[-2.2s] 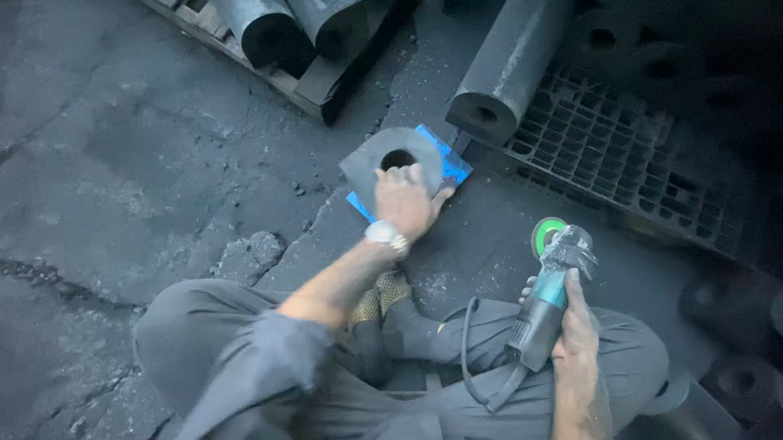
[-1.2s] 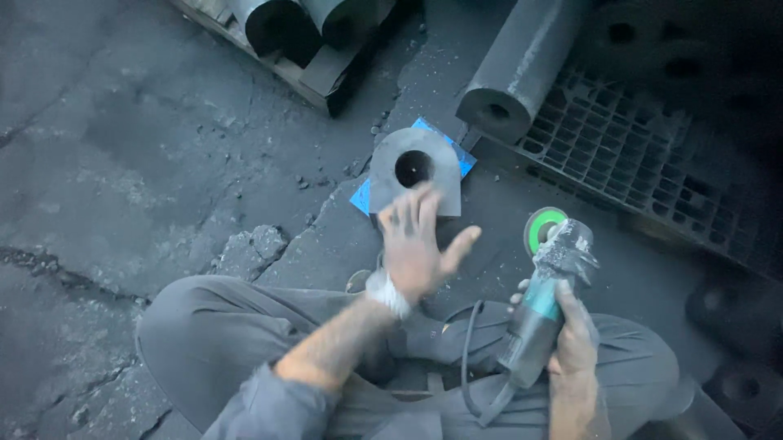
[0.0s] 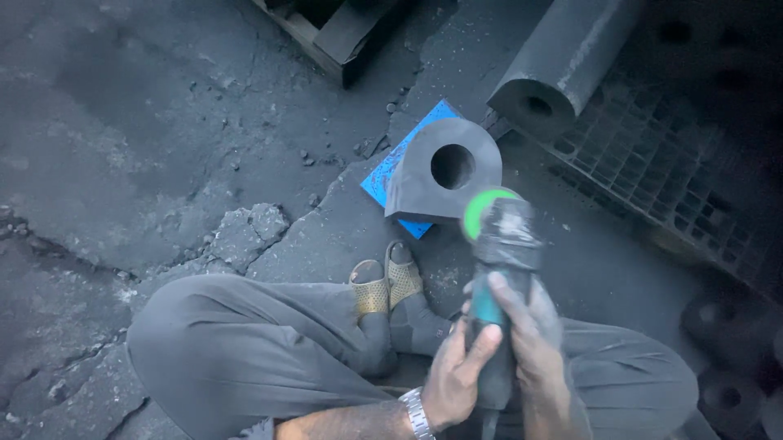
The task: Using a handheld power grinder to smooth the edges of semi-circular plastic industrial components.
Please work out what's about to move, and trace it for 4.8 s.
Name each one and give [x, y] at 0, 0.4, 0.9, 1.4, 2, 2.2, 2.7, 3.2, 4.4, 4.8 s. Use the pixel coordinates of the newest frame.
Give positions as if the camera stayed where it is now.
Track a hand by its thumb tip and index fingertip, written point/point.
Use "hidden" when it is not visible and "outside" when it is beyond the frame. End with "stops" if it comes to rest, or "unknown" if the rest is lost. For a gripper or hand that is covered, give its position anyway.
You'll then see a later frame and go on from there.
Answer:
teal angle grinder with green disc: [502, 291] [503, 294] [492, 295] [472, 291] [444, 270] [472, 271] [491, 284] [504, 281] [495, 266] [490, 291]
left hand: [491, 332]/[495, 307] [494, 335]/[500, 316] [482, 334]/[489, 305] [464, 329]/[475, 303] [439, 309]/[456, 280] [463, 306]/[472, 286] [480, 319]/[485, 298] [496, 318]/[494, 306] [489, 304]/[486, 285] [478, 350]/[491, 324]
right hand: [499, 279]/[486, 276] [504, 281]/[491, 281] [489, 279]/[482, 279] [464, 276]/[459, 278] [435, 257]/[433, 257] [469, 253]/[460, 252] [493, 265]/[481, 267] [507, 264]/[493, 267] [508, 261]/[484, 255] [498, 284]/[477, 279]

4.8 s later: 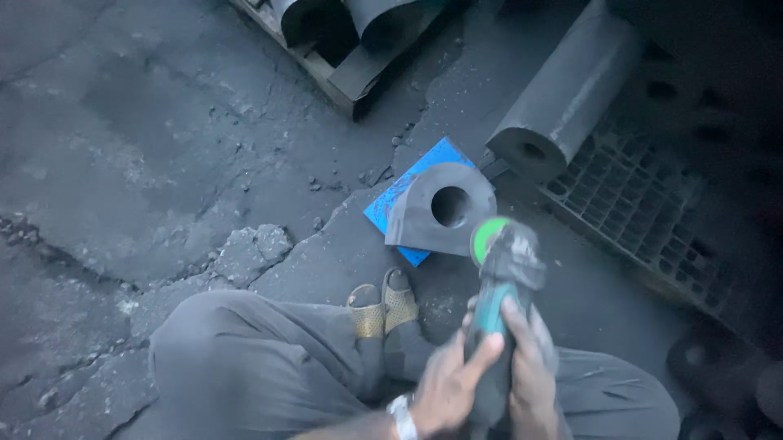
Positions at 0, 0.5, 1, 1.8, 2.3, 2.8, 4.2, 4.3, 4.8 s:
teal angle grinder with green disc: [502, 308] [497, 298] [488, 258] [510, 256] [518, 245] [502, 229] [478, 257] [470, 258] [490, 217]
left hand: [488, 364]/[501, 340] [485, 354]/[495, 327] [477, 290]/[482, 281] [499, 292]/[496, 283] [507, 275]/[510, 274] [494, 261]/[501, 255] [487, 295]/[482, 259] [483, 296]/[477, 253] [506, 256]/[499, 246]
right hand: [511, 302]/[490, 295] [503, 294]/[488, 282] [491, 252]/[477, 246] [519, 246]/[500, 247] [525, 237]/[509, 234] [509, 215]/[490, 222] [472, 257]/[470, 240] [469, 257]/[464, 241] [485, 213]/[481, 211]

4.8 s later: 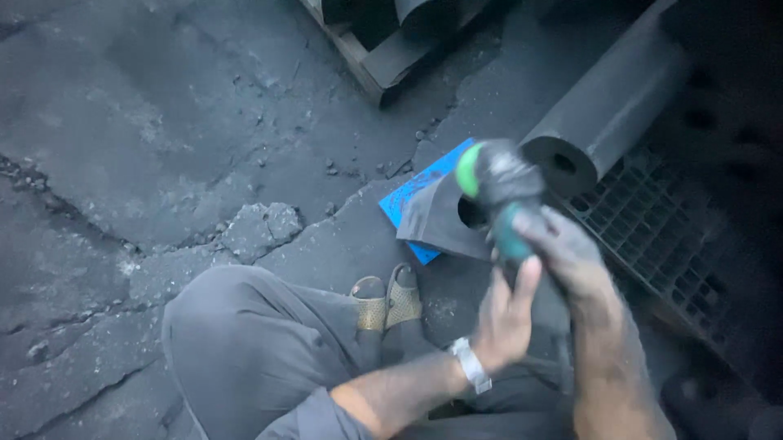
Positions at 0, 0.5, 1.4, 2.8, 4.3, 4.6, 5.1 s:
teal angle grinder with green disc: [517, 226] [539, 217] [516, 317] [519, 253] [491, 318] [567, 327] [515, 349]
left hand: [532, 267]/[519, 256] [540, 270]/[519, 246] [521, 372]/[490, 344] [523, 293]/[505, 278] [495, 367]/[483, 332] [561, 370]/[528, 357] [511, 391]/[492, 352]
right hand: [516, 222]/[507, 220] [546, 209]/[525, 209] [516, 316]/[506, 307] [529, 250]/[506, 248] [494, 315]/[485, 303] [578, 331]/[554, 320] [528, 336]/[502, 329]

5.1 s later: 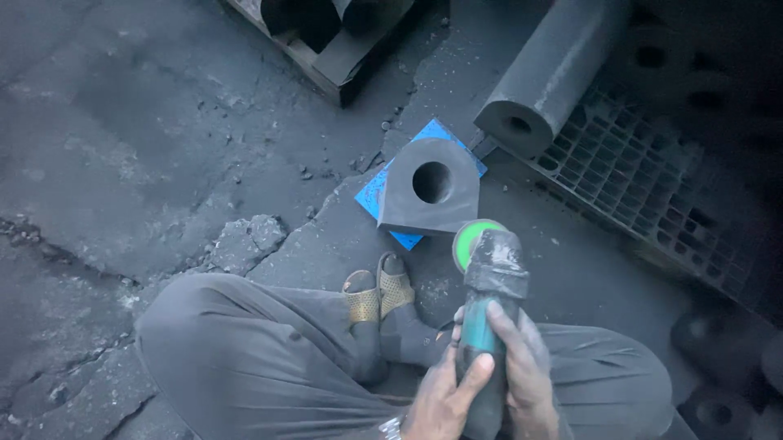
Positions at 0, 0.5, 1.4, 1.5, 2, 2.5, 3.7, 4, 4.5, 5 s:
teal angle grinder with green disc: [489, 320] [484, 242] [471, 228] [459, 223] [502, 253] [431, 213] [493, 239] [435, 329] [564, 344] [553, 345]
left hand: [485, 361]/[472, 328] [478, 275]/[473, 268] [463, 257]/[466, 262] [450, 252]/[456, 255] [492, 283]/[485, 279] [420, 242]/[437, 241] [484, 268]/[482, 270] [424, 375]/[429, 342] [501, 271]/[491, 213] [491, 187]/[487, 139]
right hand: [498, 305]/[477, 304] [491, 222]/[471, 227] [478, 209]/[460, 220] [468, 204]/[452, 211] [516, 233]/[491, 235] [428, 194]/[416, 202] [504, 222]/[484, 225] [443, 323]/[432, 314] [591, 335]/[552, 316] [580, 336]/[538, 323]

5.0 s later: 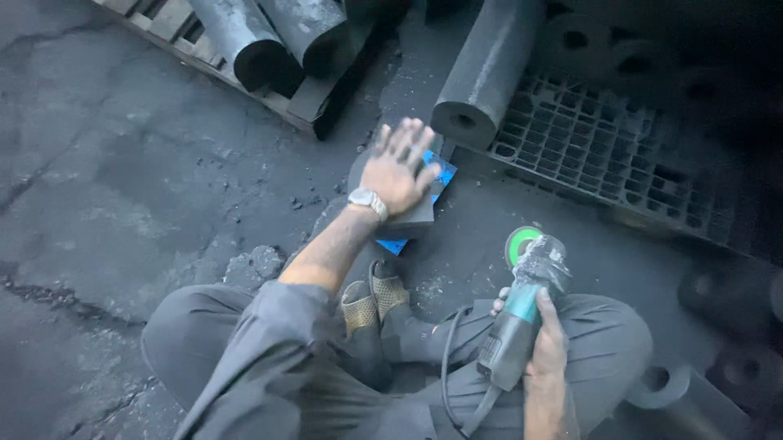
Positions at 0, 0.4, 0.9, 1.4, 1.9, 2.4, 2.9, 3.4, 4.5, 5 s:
teal angle grinder with green disc: [525, 306] [521, 306] [518, 301] [515, 301] [505, 300] stops
grey D-shaped block with bore hole: [394, 189] [394, 189] [388, 185] [388, 181] [335, 184] [334, 183] [385, 176] [382, 193] [379, 190] [345, 178]
left hand: [436, 170]/[426, 130] [436, 239]/[424, 198] [436, 225]/[410, 178] [430, 217]/[396, 184] [327, 192]/[294, 160] [321, 187]/[291, 164] [423, 228]/[390, 177] [378, 213]/[334, 200] [407, 250]/[387, 186] [356, 201]/[340, 163]
right hand: [547, 291]/[509, 288] [539, 293]/[508, 289] [536, 288]/[503, 289] [530, 286]/[500, 289] [521, 284]/[496, 285] [515, 284]/[494, 282] [523, 287]/[496, 291] [523, 281]/[497, 285] stops

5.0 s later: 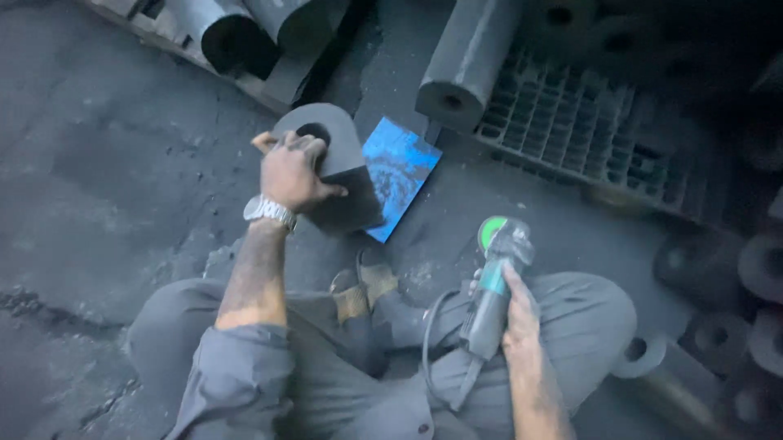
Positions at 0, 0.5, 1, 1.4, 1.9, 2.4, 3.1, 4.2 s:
teal angle grinder with green disc: [497, 281] [510, 284] [513, 281] [463, 267] [345, 253] [328, 248] [426, 248] [523, 266]
grey D-shaped block with bore hole: [328, 167] [355, 163] [391, 175] stops
left hand: [341, 191]/[323, 151] [416, 167]/[414, 157] [446, 218]/[471, 199] [368, 249]/[357, 229] [326, 271]/[343, 274] [326, 275]/[318, 259] [410, 261]/[404, 266] [468, 255]/[459, 251]
right hand: [509, 266]/[487, 272] [526, 271]/[496, 272] [531, 270]/[504, 266] [473, 261]/[453, 252] [327, 258]/[338, 254] [310, 245]/[318, 243] [412, 244]/[413, 246] [533, 253]/[513, 255]

